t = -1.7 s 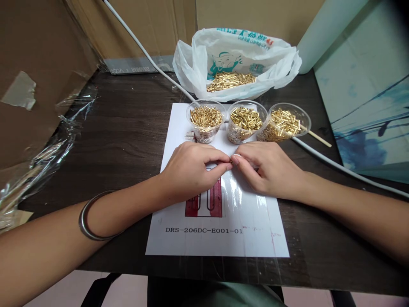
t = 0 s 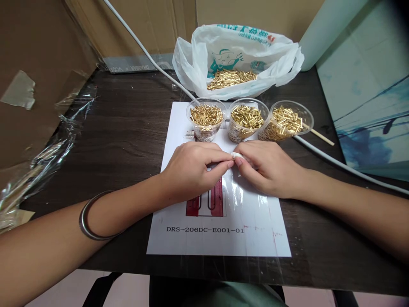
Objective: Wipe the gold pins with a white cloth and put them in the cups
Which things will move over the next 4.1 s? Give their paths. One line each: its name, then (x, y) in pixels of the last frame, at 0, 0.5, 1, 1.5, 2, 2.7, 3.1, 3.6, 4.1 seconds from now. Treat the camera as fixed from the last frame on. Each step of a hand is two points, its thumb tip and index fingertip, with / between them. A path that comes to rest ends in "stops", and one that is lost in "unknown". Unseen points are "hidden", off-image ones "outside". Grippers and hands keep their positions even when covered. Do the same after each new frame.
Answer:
right hand: (236, 163)/(240, 167) (237, 165)/(242, 169) (237, 165)/(245, 170) (238, 164)/(247, 171) (239, 165)/(249, 171) stops

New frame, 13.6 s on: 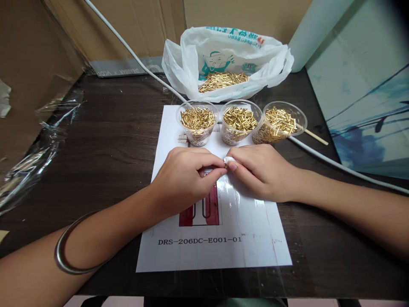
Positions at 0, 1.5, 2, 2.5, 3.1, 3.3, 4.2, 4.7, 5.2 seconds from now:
crumpled white cloth: (229, 159) (228, 161) (228, 160) (227, 162) (232, 156) (232, 156) (235, 157) (253, 155) (261, 160)
gold pin: (226, 166) (227, 165) (227, 164) (226, 165) (227, 163) (228, 162) (229, 159) (229, 153) (226, 155)
left hand: (223, 170)/(229, 170) (225, 169)/(228, 172) (226, 169)/(227, 174) (224, 169)/(227, 173) (226, 171)/(228, 169) (226, 168)/(230, 170) (219, 163)/(228, 165) (218, 160)/(226, 160) (220, 160)/(225, 156)
right hand: (229, 167)/(235, 171) (233, 169)/(240, 172) (233, 168)/(240, 171) (232, 170)/(238, 171) (232, 163)/(241, 168) (233, 161)/(241, 168) (234, 164)/(241, 170) (236, 162)/(235, 154) (240, 161)/(235, 156)

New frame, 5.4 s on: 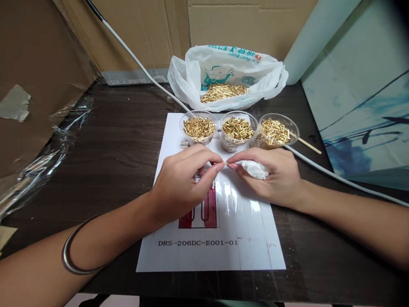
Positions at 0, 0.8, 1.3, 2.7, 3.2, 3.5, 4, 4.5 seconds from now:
crumpled white cloth: (254, 169) (242, 45) (229, 75) (245, 140) (250, 149) (252, 135) (256, 115) (259, 112)
gold pin: (226, 163) (225, 66) hidden hidden hidden hidden hidden hidden
gold pin: hidden hidden hidden (222, 158) (225, 165) (225, 165) (223, 170) (221, 175)
left hand: (221, 166)/(222, 167) (228, 182)/(229, 183) (227, 184)/(229, 187) (222, 168)/(222, 161) (224, 171)/(225, 167) (222, 172)/(225, 168) (210, 183)/(203, 192) (221, 179)/(227, 180)
right hand: (236, 170)/(231, 166) (232, 69)/(232, 70) (227, 90)/(226, 76) (227, 157)/(242, 159) (233, 164)/(247, 167) unknown

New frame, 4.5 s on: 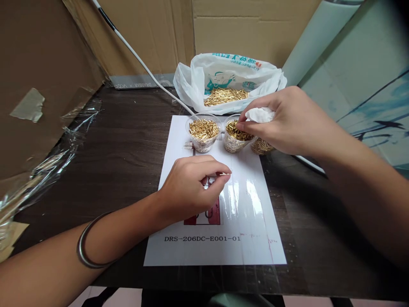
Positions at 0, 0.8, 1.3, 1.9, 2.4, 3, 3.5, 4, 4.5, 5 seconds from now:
crumpled white cloth: (260, 115) (263, 171) (253, 165) (250, 166) (248, 169) (249, 170) (249, 169) (248, 170) (236, 169) (235, 170)
small gold pin sleeve: (237, 126) (233, 169) (229, 168) (228, 173) stops
right hand: (240, 126)/(246, 127) (239, 174)/(236, 170) (234, 169)/(231, 169) (231, 172)/(227, 172) (228, 177)/(227, 174) (230, 177)/(227, 173) (232, 177)/(230, 173) (231, 175)/(228, 172) (237, 169)/(244, 178) (233, 173)/(229, 161)

